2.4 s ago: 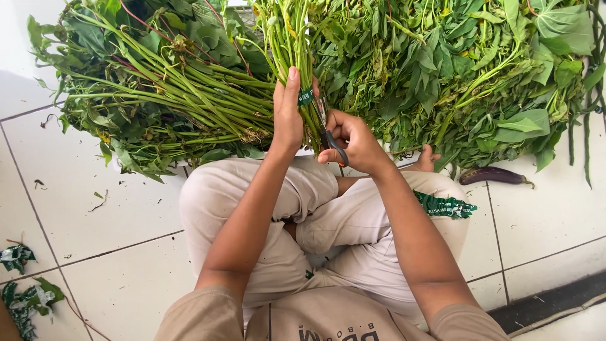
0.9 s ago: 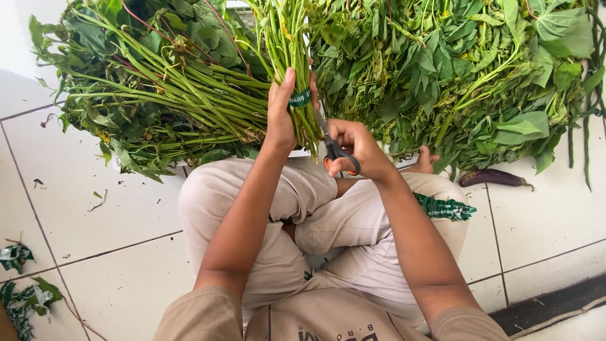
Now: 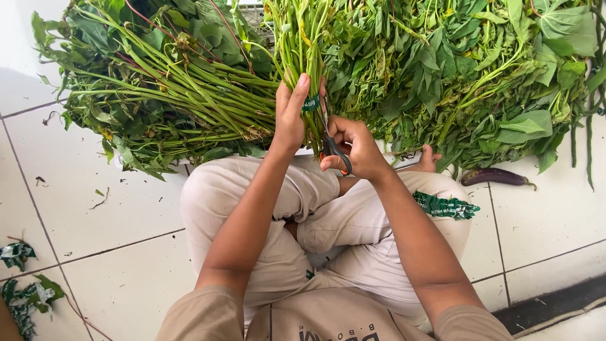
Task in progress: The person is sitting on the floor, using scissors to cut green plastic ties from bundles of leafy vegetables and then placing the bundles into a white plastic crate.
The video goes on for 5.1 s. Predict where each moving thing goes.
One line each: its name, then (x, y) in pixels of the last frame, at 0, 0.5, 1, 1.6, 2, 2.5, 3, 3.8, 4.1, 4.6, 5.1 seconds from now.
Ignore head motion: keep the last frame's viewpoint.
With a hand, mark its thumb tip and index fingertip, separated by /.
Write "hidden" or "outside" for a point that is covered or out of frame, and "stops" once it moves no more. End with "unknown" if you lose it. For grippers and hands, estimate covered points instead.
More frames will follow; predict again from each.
black and orange scissors: (330, 143) (330, 142) (330, 134) (357, 108) (363, 106) (356, 109) (377, 96) (376, 96) (358, 114) stops
thick bundle of water spinach: (303, 55) (303, 55) (304, 53) (316, 52) (313, 53) (312, 53) (317, 56) (309, 58) (308, 60) (328, 67) (332, 69)
green printed plastic tie: (311, 103) (311, 103) (311, 103) hidden hidden hidden hidden (324, 113) (323, 114) (322, 115) (327, 112)
left hand: (300, 81)/(317, 67) (301, 79)/(318, 70) (301, 76)/(319, 73) (336, 92)/(333, 84) (340, 85)/(337, 80) (337, 83)/(337, 82) (338, 85)/(341, 92) (325, 87)/(336, 79) (322, 91)/(331, 81) (351, 115)/(333, 98) (352, 117)/(323, 114)
right hand: (317, 168)/(330, 145) (319, 167)/(331, 143) (312, 149)/(329, 137) (328, 113)/(354, 92) (341, 107)/(356, 96) (336, 108)/(355, 95) (347, 105)/(362, 93) (361, 93)/(355, 97) (330, 124)/(340, 96) (341, 136)/(341, 111) (330, 137)/(341, 112)

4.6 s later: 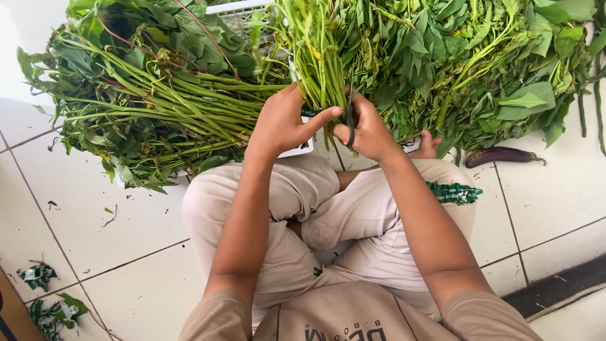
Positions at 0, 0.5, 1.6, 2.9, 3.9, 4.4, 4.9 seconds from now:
black and orange scissors: (349, 114) (349, 112) (369, 92) (277, 88) (323, 133) (497, 228) (555, 228)
thick bundle of water spinach: (316, 62) (320, 63) (349, 58) (227, 51) (190, 69) stops
green printed plastic tie: (309, 113) (316, 109) hidden hidden (284, 99) (427, 180) (448, 168)
left hand: (338, 109)/(319, 94) (340, 112)/(311, 111) (312, 78)/(306, 109) (217, 82)/(197, 90) (173, 158)/(150, 128) (419, 261)/(468, 247) (480, 206)/(516, 186)
right hand: (334, 131)/(331, 106) (319, 134)/(329, 107) (343, 107)/(357, 81) (246, 111)/(255, 69) (294, 152)/(300, 116) (445, 225)/(467, 199) (530, 210)/(557, 213)

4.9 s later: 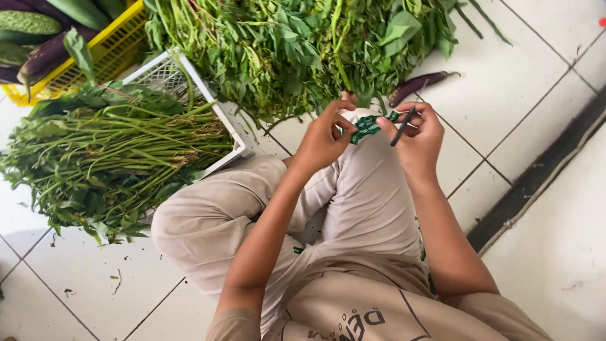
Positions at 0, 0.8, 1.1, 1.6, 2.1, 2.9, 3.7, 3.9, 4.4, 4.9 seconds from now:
black and orange scissors: (405, 123) (427, 121) (348, 168) (286, 201) (238, 298) (234, 210) (312, 156) (309, 81) outside outside
green printed plastic tie: (362, 126) (369, 129) (375, 127) (375, 127) (375, 127) (375, 127) (375, 127) hidden hidden hidden
left hand: (346, 136)/(355, 107) (350, 135)/(334, 125) (360, 201)/(341, 135) (291, 218)/(304, 180) outside/(248, 289) (94, 340)/(131, 282) (211, 220)/(221, 209) (222, 144)/(227, 137) outside outside
right hand: (379, 120)/(401, 112) (402, 110)/(444, 91) (318, 166)/(345, 113) (297, 219)/(294, 180) (257, 308)/(247, 272) (231, 227)/(223, 204) (304, 176)/(304, 152) (301, 100)/(303, 78) outside outside

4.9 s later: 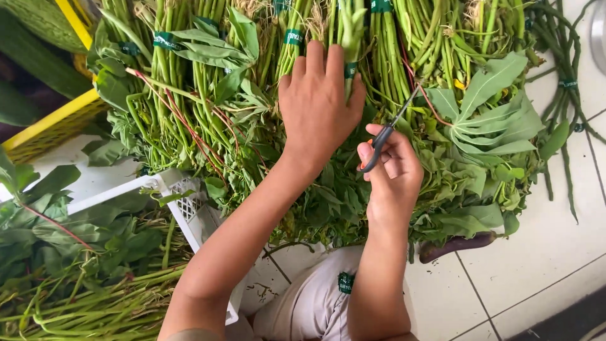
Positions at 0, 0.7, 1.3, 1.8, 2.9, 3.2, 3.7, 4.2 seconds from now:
black and orange scissors: (389, 131) (390, 147) (359, 158) outside outside outside outside outside
slim water spinach bundle with yellow leaves: (291, 52) (295, 47) (296, 108) outside outside outside outside outside
green printed plastic tie: (294, 37) (295, 34) (293, 121) hidden outside outside outside outside
small tied bundle of pale green stalks: (351, 64) (412, 83) (412, 83) (412, 83) hidden hidden hidden hidden
left hand: (351, 75)/(335, 52) (313, 32)/(278, 28) (316, 113)/(285, 103) outside outside outside outside outside
right hand: (362, 151)/(371, 130) (365, 171)/(370, 148) (337, 189)/(344, 156) outside/(342, 316) outside outside outside outside

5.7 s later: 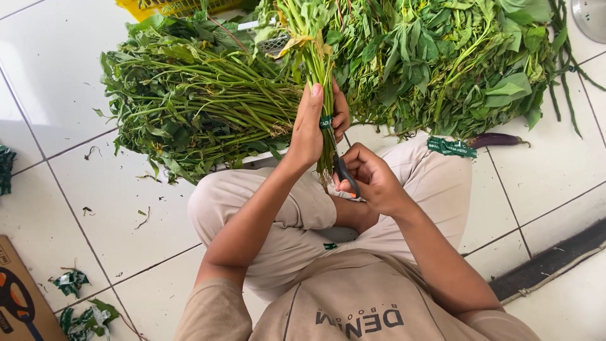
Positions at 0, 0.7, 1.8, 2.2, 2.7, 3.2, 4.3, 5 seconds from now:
black and orange scissors: (340, 165) (342, 165) (363, 151) (368, 146) (369, 144) (373, 138) (372, 124) (392, 125)
slim water spinach bundle with yellow leaves: (318, 68) (330, 78) (311, 70) (317, 70) (316, 77) (307, 86) (325, 100) (320, 101)
green printed plastic tie: (326, 121) (331, 131) (347, 115) (354, 115) (355, 112) (354, 106) (348, 133) (359, 137)
left hand: (311, 86)/(337, 90) (298, 103)/(349, 103) (337, 94)/(342, 94) (337, 95)/(344, 96) (332, 95)/(337, 94) (345, 116)/(339, 108) (349, 119)/(347, 134) (340, 129)/(330, 146)
right hand: (335, 185)/(337, 167) (335, 183)/(344, 161) (355, 163)/(361, 151) (363, 158)/(363, 152) (366, 155)/(366, 148) (365, 151)/(371, 140) (349, 140)/(363, 123) (366, 136)/(378, 125)

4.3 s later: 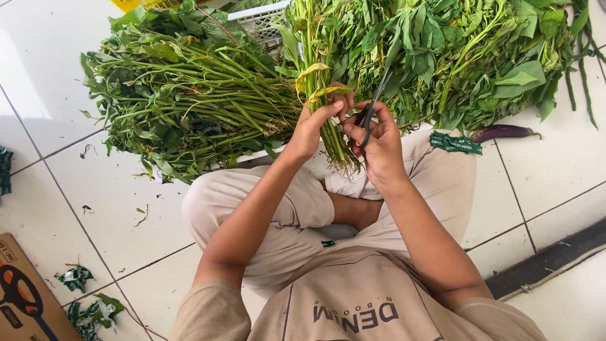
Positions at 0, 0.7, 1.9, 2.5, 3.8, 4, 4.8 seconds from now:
black and orange scissors: (370, 108) (392, 108) (485, 141) (492, 140) (228, 70) (228, 74) (325, 125)
slim water spinach bundle with yellow leaves: (316, 83) (311, 84) (438, 99) (429, 102) (184, 67) (185, 60) (221, 73)
green printed plastic tie: (347, 118) (357, 122) (435, 136) (430, 134) (443, 131) stops
left hand: (342, 104)/(341, 120) (334, 115)/(324, 133) (459, 133)/(460, 128) (454, 127)/(430, 121) (183, 67)/(184, 101) (185, 77)/(186, 108) (331, 158)/(332, 114)
right hand: (346, 126)/(361, 107) (364, 122)/(378, 109) (472, 136)/(492, 127) (472, 139)/(488, 129) (222, 86)/(225, 57) (221, 89)/(226, 61) (315, 144)/(324, 128)

